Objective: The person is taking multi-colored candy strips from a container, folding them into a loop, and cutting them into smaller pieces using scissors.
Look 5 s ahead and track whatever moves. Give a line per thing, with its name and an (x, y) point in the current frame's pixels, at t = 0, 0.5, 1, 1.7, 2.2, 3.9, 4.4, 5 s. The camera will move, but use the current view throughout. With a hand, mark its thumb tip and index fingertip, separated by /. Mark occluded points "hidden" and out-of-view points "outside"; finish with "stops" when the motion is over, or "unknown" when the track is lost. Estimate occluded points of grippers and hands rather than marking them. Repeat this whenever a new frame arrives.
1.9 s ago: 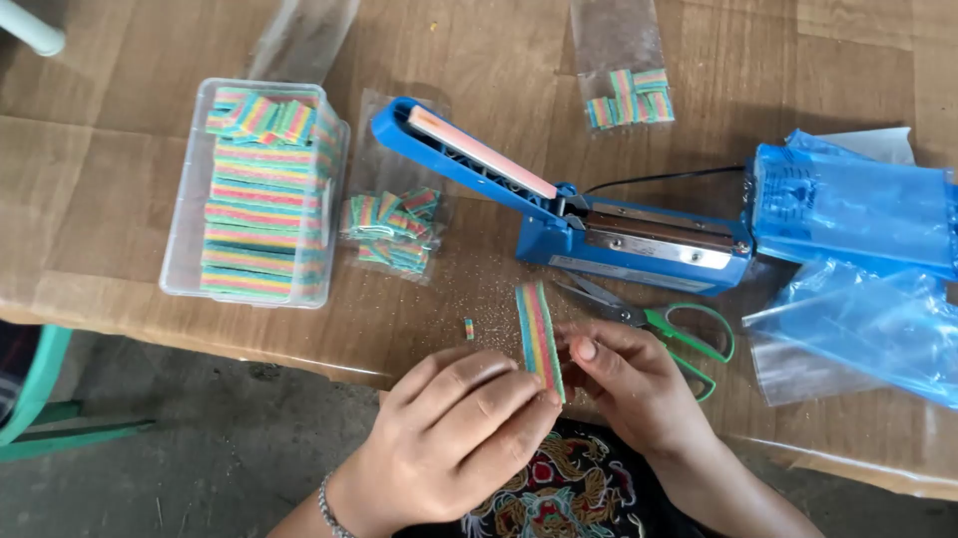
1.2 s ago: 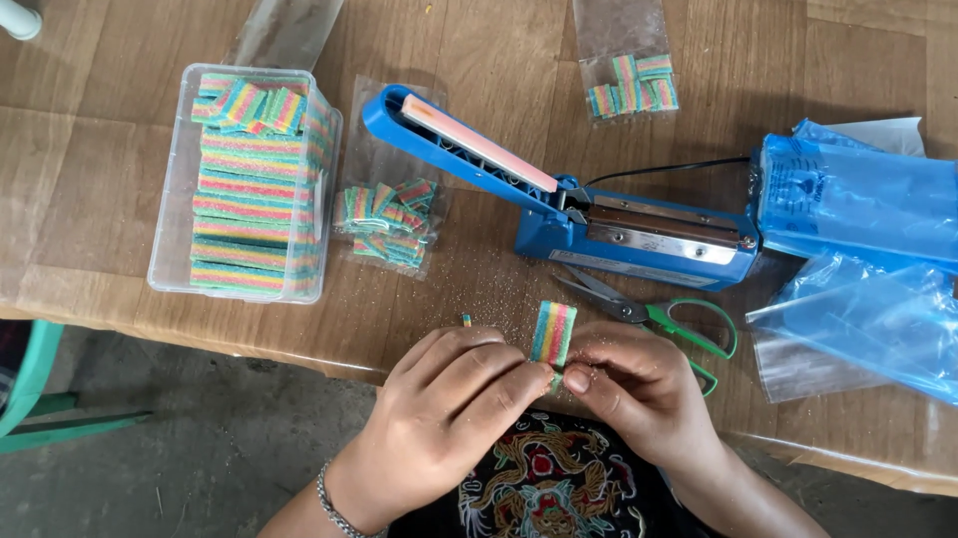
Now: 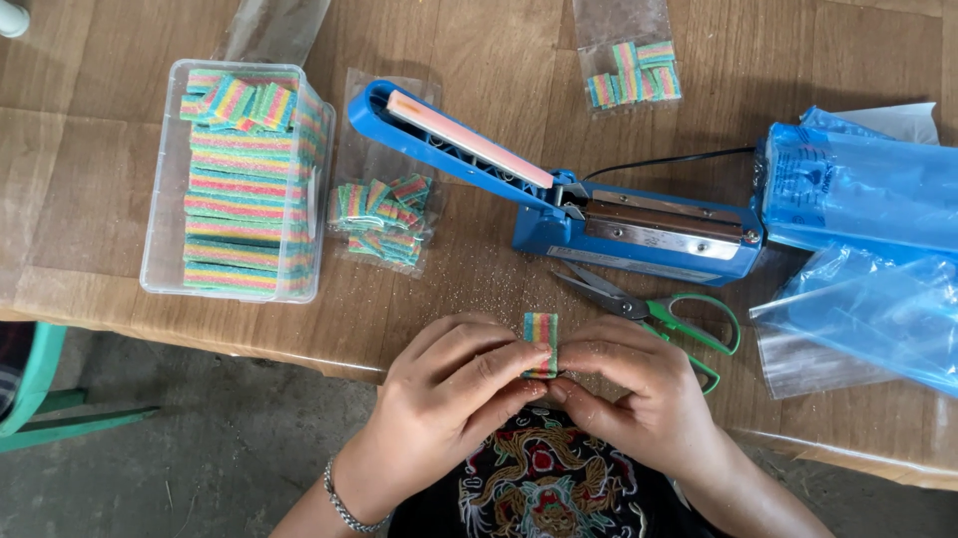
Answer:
rainbow candy strip: (540, 347) (541, 367) (537, 367) (535, 369) (540, 374) (502, 331) (605, 317) (663, 344)
left hand: (538, 382)/(545, 343) (536, 383)/(531, 360) (530, 379)/(512, 354) (524, 382)/(521, 353) (528, 382)/(532, 353) (499, 345)/(482, 325) (602, 334)/(585, 311) (658, 364)/(645, 337)
right hand: (546, 384)/(544, 362) (550, 390)/(557, 346) (555, 383)/(553, 345) (548, 382)/(558, 358) (548, 389)/(559, 365) unknown

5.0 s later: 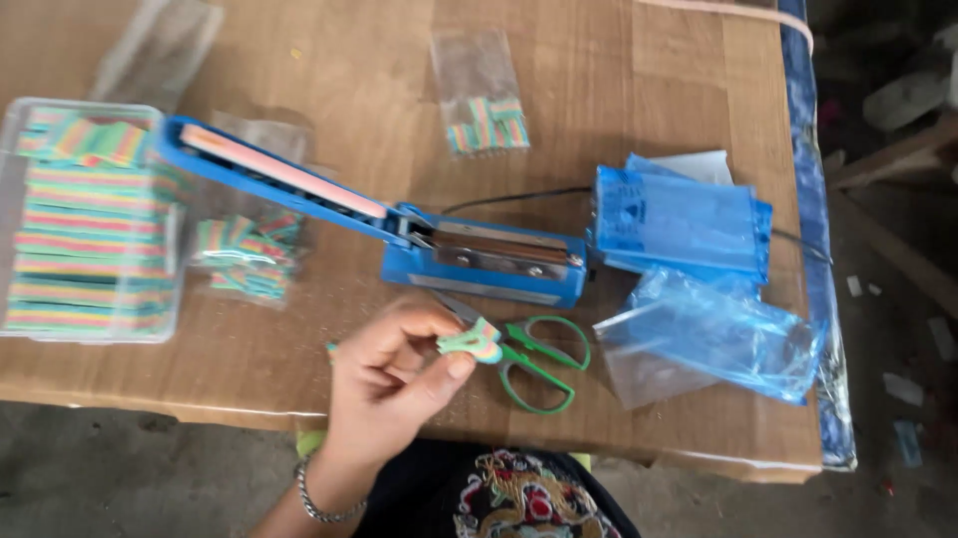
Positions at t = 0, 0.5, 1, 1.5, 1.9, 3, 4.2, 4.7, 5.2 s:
rainbow candy strip: (472, 342) (375, 392) (363, 429) (382, 414) (378, 424) (418, 429) (404, 456) (407, 445) (404, 456)
green-handled scissors: (506, 341) (515, 335) (528, 405) (491, 522) outside (469, 519) (493, 445) (505, 441) (501, 454)
left hand: (466, 361)/(456, 336) (363, 414)/(369, 387) (344, 444)/(360, 420) (374, 436)/(367, 411) (364, 446)/(374, 416) (407, 447)/(405, 419) (398, 458)/(398, 451) (401, 455)/(402, 444) (409, 468)/(401, 446)
right hand: (787, 506)/(806, 445) (548, 380)/(553, 334) (553, 441)/(547, 419) outside/(483, 506) outside outside (421, 472)/(435, 441) (428, 455)/(438, 426) (420, 463)/(434, 446)

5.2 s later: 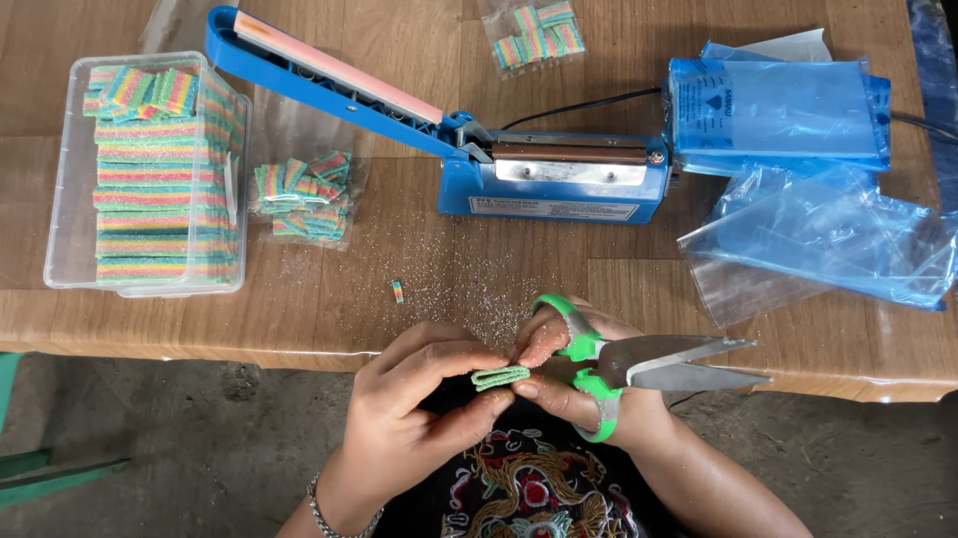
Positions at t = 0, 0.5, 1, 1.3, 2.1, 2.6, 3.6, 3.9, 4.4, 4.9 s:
rainbow candy strip: (500, 377) (502, 373) (501, 373) (502, 373) (439, 307) (455, 325) (463, 345) (466, 353) (471, 352) (497, 373)
green-handled scissors: (611, 363) (612, 367) (607, 369) (605, 368) (568, 422) (560, 425) (565, 427) (567, 428) (568, 427) (630, 327)
left hand: (508, 389)/(501, 362) (507, 383)/(506, 361) (497, 384)/(498, 355) (501, 381)/(499, 357) (417, 320)/(435, 293) (435, 338)/(451, 311) (456, 361)/(459, 330) (460, 365)/(464, 336) (464, 365)/(467, 336) (505, 379)/(497, 360)
right hand: (517, 384)/(528, 367) (520, 383)/(532, 365) (518, 383)/(527, 361) (517, 382)/(526, 365) (589, 458)/(555, 478) (574, 464)/(558, 485) (587, 470)/(572, 484) (588, 473)/(581, 482) (584, 473)/(586, 486) (553, 407)/(545, 347)

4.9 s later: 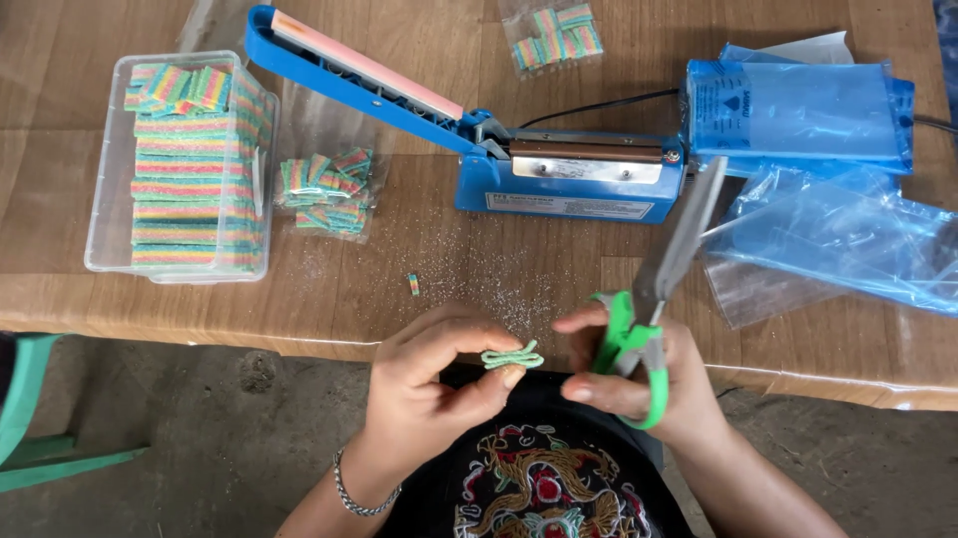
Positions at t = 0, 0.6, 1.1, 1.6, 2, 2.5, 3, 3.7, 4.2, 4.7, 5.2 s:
rainbow candy strip: (512, 357) (515, 374) (528, 343) (487, 365) (506, 375) (508, 374) (506, 361) (509, 367) (518, 375) (519, 368) (101, 87)
green-handled scissors: (644, 318) (606, 340) (638, 296) (619, 394) (655, 438) (654, 424) (638, 400) (638, 402) (639, 410) (646, 403) (703, 286)
left hand: (519, 363)/(512, 345) (519, 373)/(516, 363) (528, 377)/(514, 327) (493, 372)/(490, 357) (498, 378)/(515, 361) (503, 373)/(517, 366) (498, 363)/(509, 363) (500, 368)/(510, 365) (511, 379)/(519, 371) (514, 373)/(520, 365) (122, 104)/(121, 104)
right hand: (566, 395)/(559, 336) (533, 382)/(546, 363) (544, 356)/(552, 334) (632, 444)/(603, 437) (703, 485)/(671, 480) (691, 475)/(675, 465) (644, 447)/(672, 444) (646, 447)/(677, 440) (653, 454)/(672, 447) (665, 452)/(674, 442) (694, 337)/(721, 322)

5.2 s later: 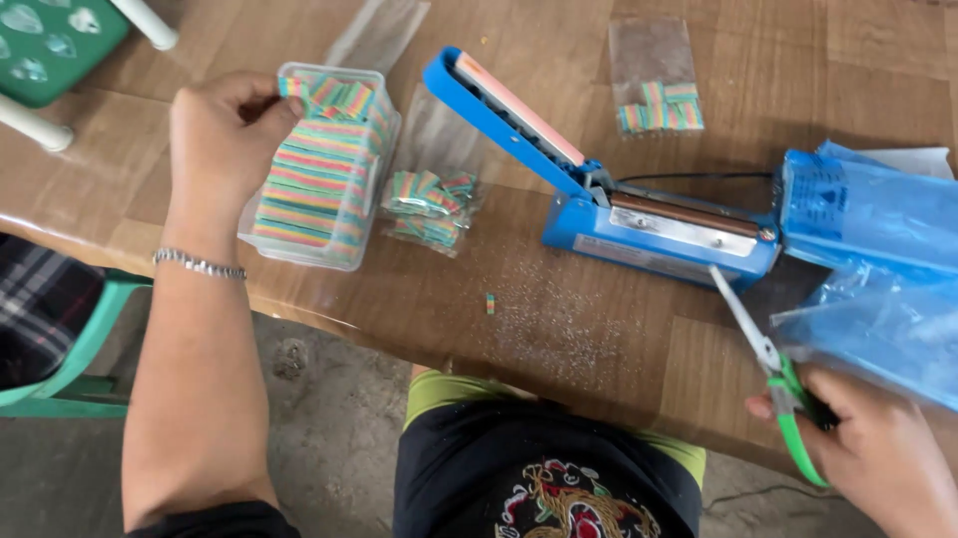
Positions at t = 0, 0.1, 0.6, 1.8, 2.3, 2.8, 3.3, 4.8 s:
rainbow candy strip: (292, 90) (299, 88) (303, 82) (305, 112) stops
green-handled scissors: (775, 368) (753, 369) (735, 363) (675, 374) (696, 347) (663, 350) (650, 340) (651, 335)
rainbow candy strip: hidden hidden hidden hidden hidden (321, 189) (327, 190) (578, 348)
left hand: (300, 105)/(299, 105) (295, 99)/(295, 100) (303, 80)/(289, 86) (290, 195)/(279, 184) (290, 226)/(319, 212) (297, 205)/(301, 191) (313, 205)/(307, 195) (569, 371)/(560, 351)
right hand: (759, 416)/(790, 408) (756, 415)/(769, 404) (728, 407)/(761, 408) (677, 418)/(688, 393) (685, 389)/(711, 375) (676, 387)/(693, 367) (675, 374)/(691, 362) (600, 370)/(605, 329)

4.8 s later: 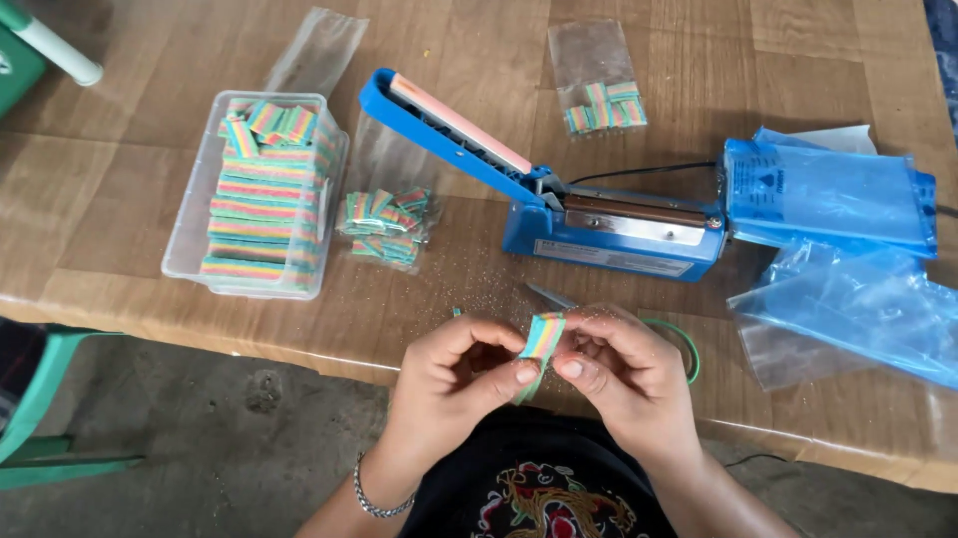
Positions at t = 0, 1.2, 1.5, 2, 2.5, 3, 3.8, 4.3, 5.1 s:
rainbow candy strip: (539, 347) (565, 363) (574, 364) (534, 371) (534, 375) (529, 363) (525, 346) stops
left hand: (531, 371)/(521, 352) (556, 388)/(548, 362) (559, 383)/(554, 365) (532, 363)/(535, 359) (523, 376)/(491, 359) (516, 382)/(535, 358) (518, 354)/(527, 339) (533, 376)/(537, 347) (536, 373)/(532, 347)
right hand: (562, 366)/(563, 325) (573, 380)/(582, 358) (593, 372)/(597, 360) (570, 400)/(569, 392) (551, 407)/(561, 402) (547, 387)/(558, 385) (547, 372)/(547, 358) (558, 364)/(558, 358) (545, 375)/(556, 350)

